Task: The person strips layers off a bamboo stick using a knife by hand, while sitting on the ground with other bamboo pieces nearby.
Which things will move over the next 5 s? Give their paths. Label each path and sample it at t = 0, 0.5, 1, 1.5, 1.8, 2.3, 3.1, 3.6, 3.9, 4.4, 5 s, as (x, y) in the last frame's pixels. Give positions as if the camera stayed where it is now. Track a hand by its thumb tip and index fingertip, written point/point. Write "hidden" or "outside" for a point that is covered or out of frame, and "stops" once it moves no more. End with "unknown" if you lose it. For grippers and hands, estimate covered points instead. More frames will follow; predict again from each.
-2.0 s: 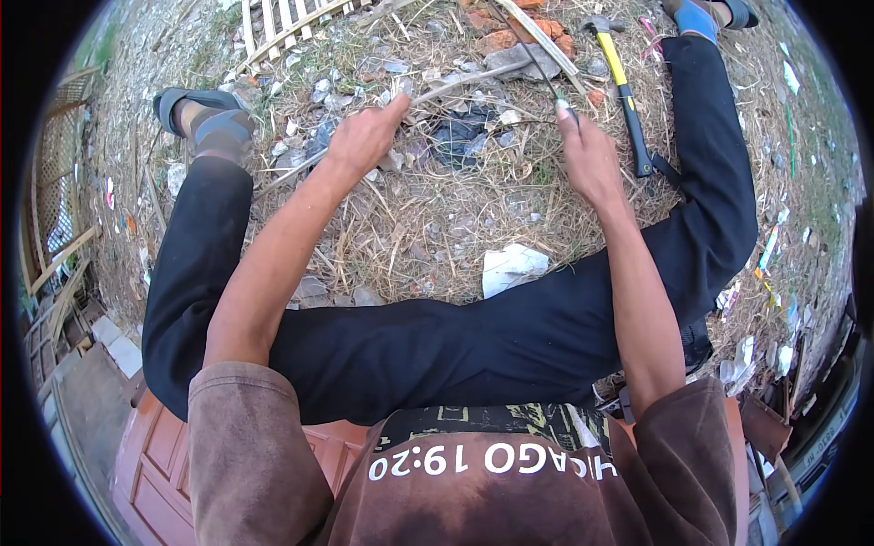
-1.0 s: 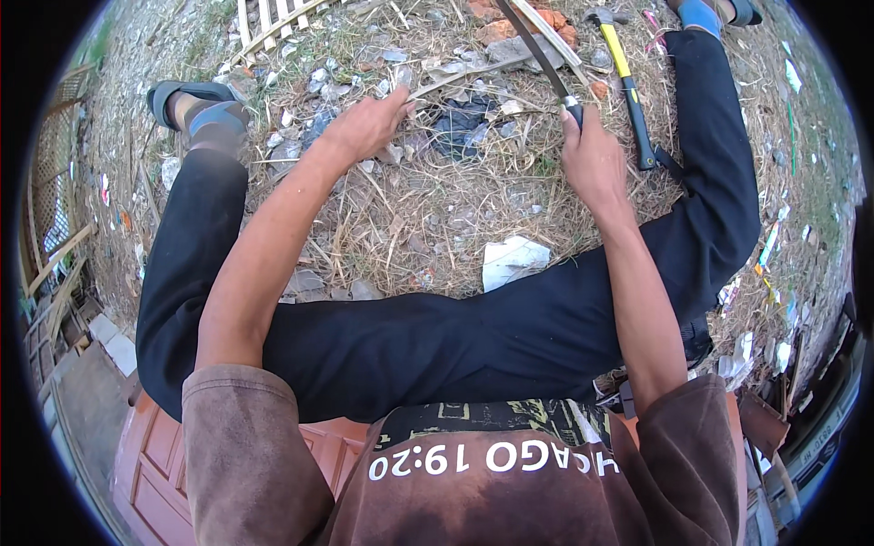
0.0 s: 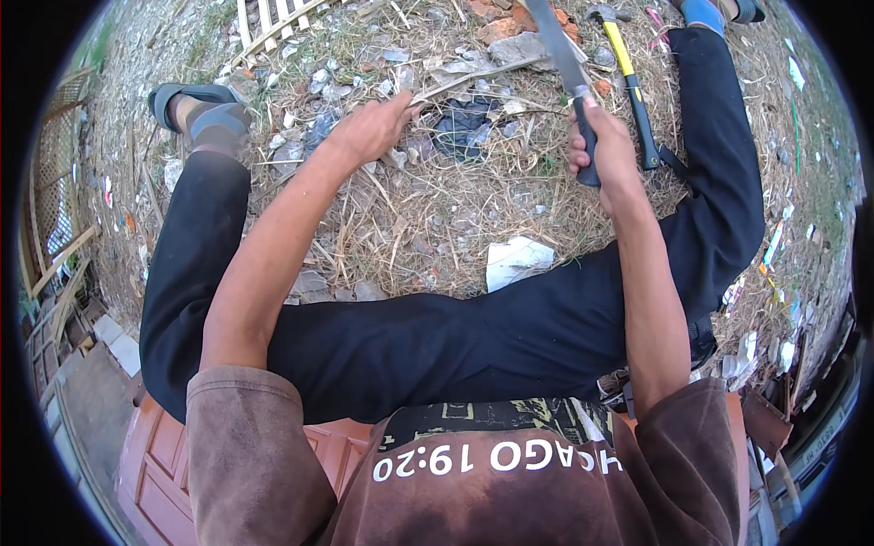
long knife with black handle: (571, 74) (591, 46) (553, 73) (600, 37) (601, 29) (575, 59) (587, 27) (555, 64) (552, 70) (593, 39) (545, 63)
left hand: (411, 108)/(402, 103) (410, 114)/(399, 113) (411, 106)/(398, 107) (413, 94)/(397, 116) (410, 99)/(397, 118) (413, 94)/(396, 117) (414, 94)/(388, 127) (416, 96)/(392, 127) (416, 96)/(395, 124) (415, 101)/(397, 126) (414, 100)/(398, 118)
right hand: (587, 98)/(585, 111) (585, 90)/(592, 100) (567, 109)/(578, 120) (586, 75)/(587, 89) (579, 72)/(587, 85) (584, 87)/(579, 108) (578, 70)/(593, 83) (571, 87)/(579, 96) (567, 95)/(576, 104) (570, 77)/(577, 92) (565, 82)/(571, 97)

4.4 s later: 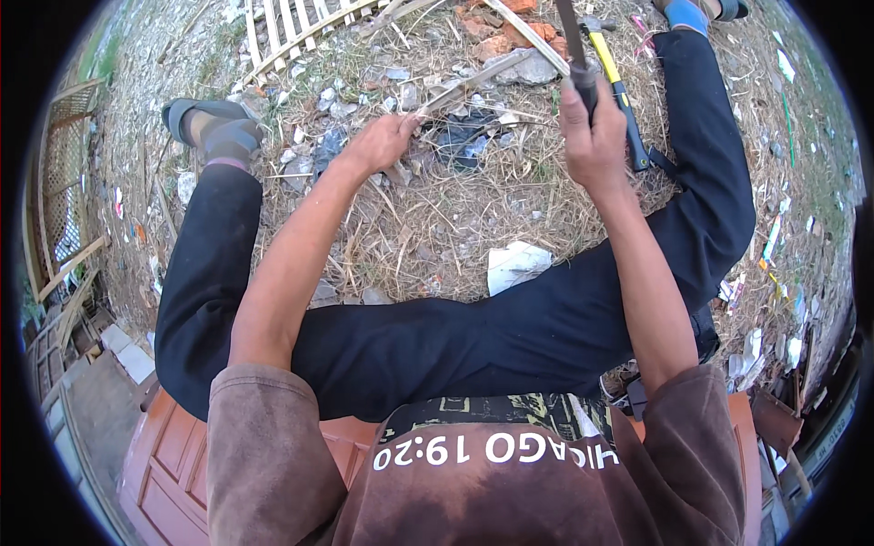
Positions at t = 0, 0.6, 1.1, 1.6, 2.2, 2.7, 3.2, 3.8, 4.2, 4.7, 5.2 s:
long knife with black handle: (576, 52) (534, 78) (541, 80) (553, 66) (565, 83) (548, 87) (559, 50) (591, 47) (544, 84) (615, 55) (572, 58)
left hand: (417, 118)/(401, 143) (416, 117)/(401, 135) (420, 124)/(399, 131) (411, 119)/(387, 126) (414, 117)/(391, 152) (422, 119)/(406, 151) (421, 117)/(396, 153) (422, 114)/(402, 147) (427, 113)/(401, 147) (424, 116)/(395, 152) (430, 118)/(398, 144)
right hand: (556, 89)/(564, 103) (553, 95)/(561, 109) (545, 119)/(558, 131) (558, 109)/(567, 105) (578, 135)/(590, 124) (574, 128)/(585, 114) (573, 118)/(584, 102) (577, 108)/(586, 115) (575, 114)/(586, 123) (596, 108)/(598, 119) (580, 113)/(589, 123)

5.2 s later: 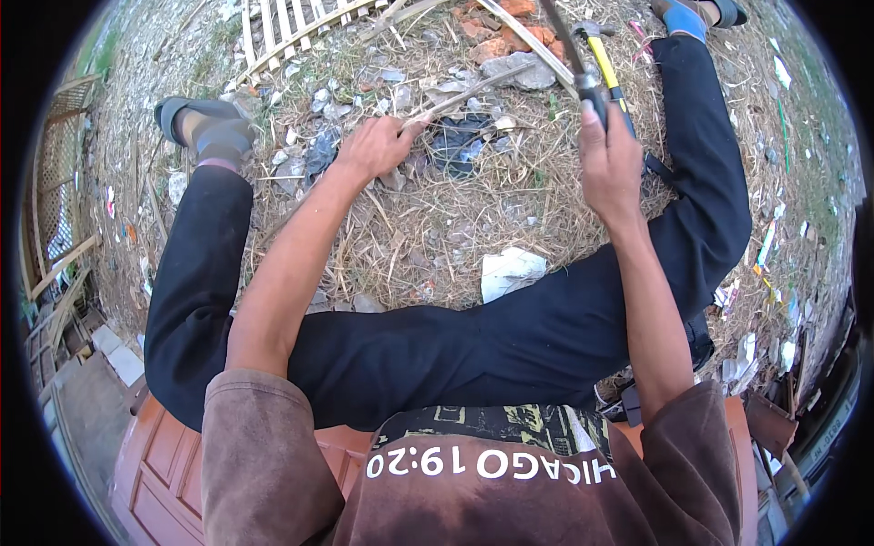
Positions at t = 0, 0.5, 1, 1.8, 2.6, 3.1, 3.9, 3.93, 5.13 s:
long knife with black handle: (575, 61) (558, 81) (553, 95) (570, 70) (543, 74) (540, 95) (547, 81) (540, 69) (561, 56)
right hand: (581, 117)/(590, 128) (580, 125)/(587, 141) (573, 135)/(578, 153) (580, 116)/(591, 125) (560, 124)/(576, 130) (562, 134)/(576, 142) (566, 129)/(576, 140) (563, 120)/(569, 130) (577, 116)/(571, 134)

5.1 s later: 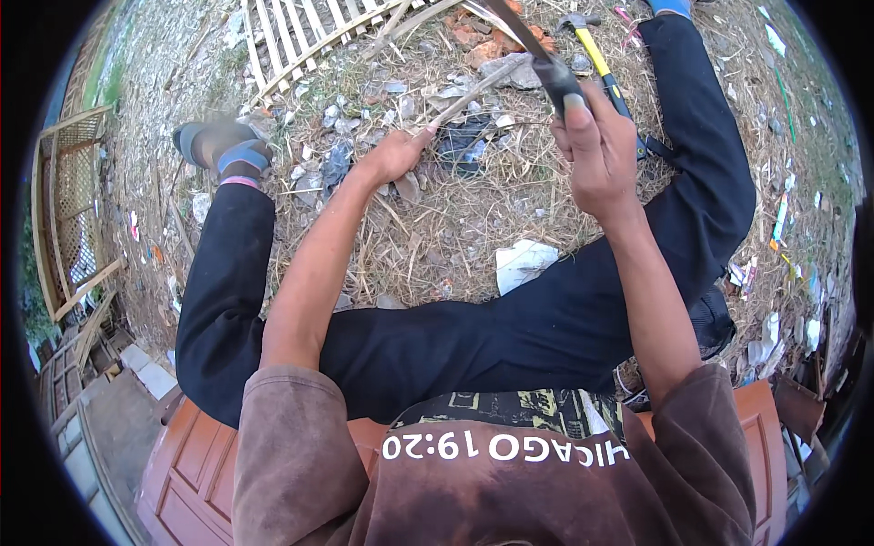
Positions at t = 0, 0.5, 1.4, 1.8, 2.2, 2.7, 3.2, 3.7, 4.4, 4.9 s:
long knife with black handle: (537, 52) (543, 54) (555, 58) (522, 77) (546, 54) (534, 42) (529, 69) (530, 84) (564, 58) (532, 54)

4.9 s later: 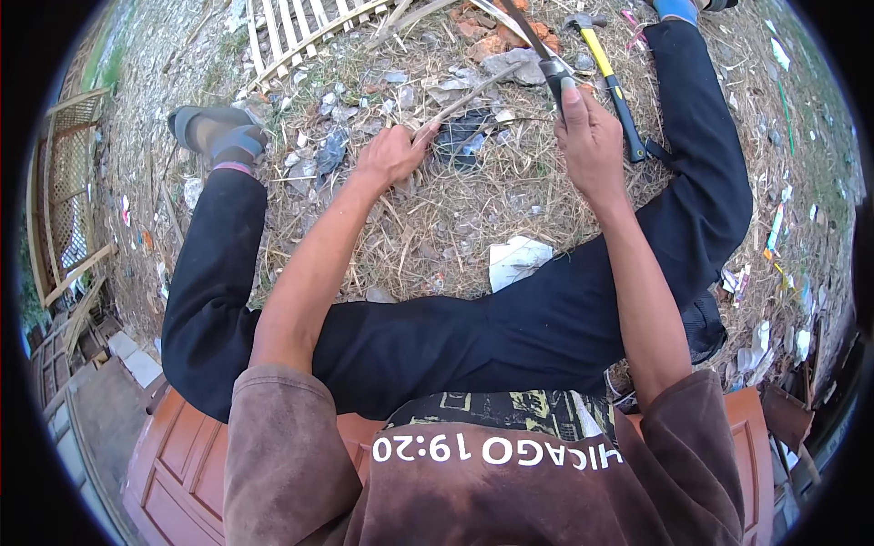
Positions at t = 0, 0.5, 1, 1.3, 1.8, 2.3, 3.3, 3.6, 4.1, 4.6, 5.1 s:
long knife with black handle: (541, 51) (533, 70) (529, 80) (546, 59) (543, 81) (617, 26) (615, 10) (577, 23) (594, 33) (583, 26) (580, 27)
thin bamboo stick: (418, 135) (418, 132) (414, 130) (413, 130) (416, 127) (354, 58) outside outside outside outside outside
left hand: (440, 127)/(407, 163) (435, 121)/(401, 161) (433, 118)/(402, 154) (430, 115)/(395, 154) (432, 118)/(403, 156) (364, 43)/(359, 86) outside outside outside outside outside
right hand: (564, 99)/(560, 125) (555, 101)/(557, 125) (559, 99)/(564, 133) (558, 85)/(560, 112) (552, 99)/(560, 127) (599, 68)/(591, 73) (587, 41)/(595, 51) (552, 64)/(568, 73) (567, 79)/(587, 75) (561, 72)/(578, 70) (559, 74)/(575, 72)

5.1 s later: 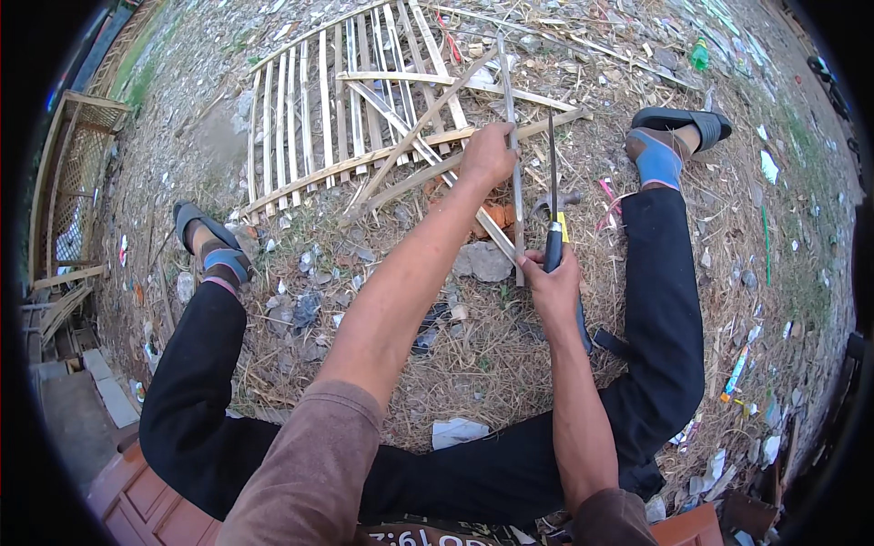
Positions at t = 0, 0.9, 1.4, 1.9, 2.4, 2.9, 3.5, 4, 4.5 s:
long knife with black handle: (554, 202) (554, 202) (598, 212) (552, 250) (519, 286) (507, 285) (504, 277) (503, 287) (506, 292)
thin bamboo stick: (515, 157) (518, 163) (474, 147) (334, 247) (350, 297) (346, 281) (350, 290) (366, 310) (364, 313)
left hand: (519, 153)/(510, 127) (531, 181)/(515, 140) (474, 149)/(467, 107) (298, 268)/(308, 255) (307, 316)/(304, 308) (316, 283)/(297, 306) (325, 288)/(302, 317) (341, 311)/(320, 339) (344, 316)/(320, 342)
right hand: (524, 258)/(541, 253) (521, 256)/(540, 250) (562, 255)/(573, 269) (539, 292)/(555, 288) (520, 333)/(536, 325) (510, 327)/(525, 323) (508, 321)/(521, 317) (507, 328)/(522, 324) (508, 326)/(522, 325)

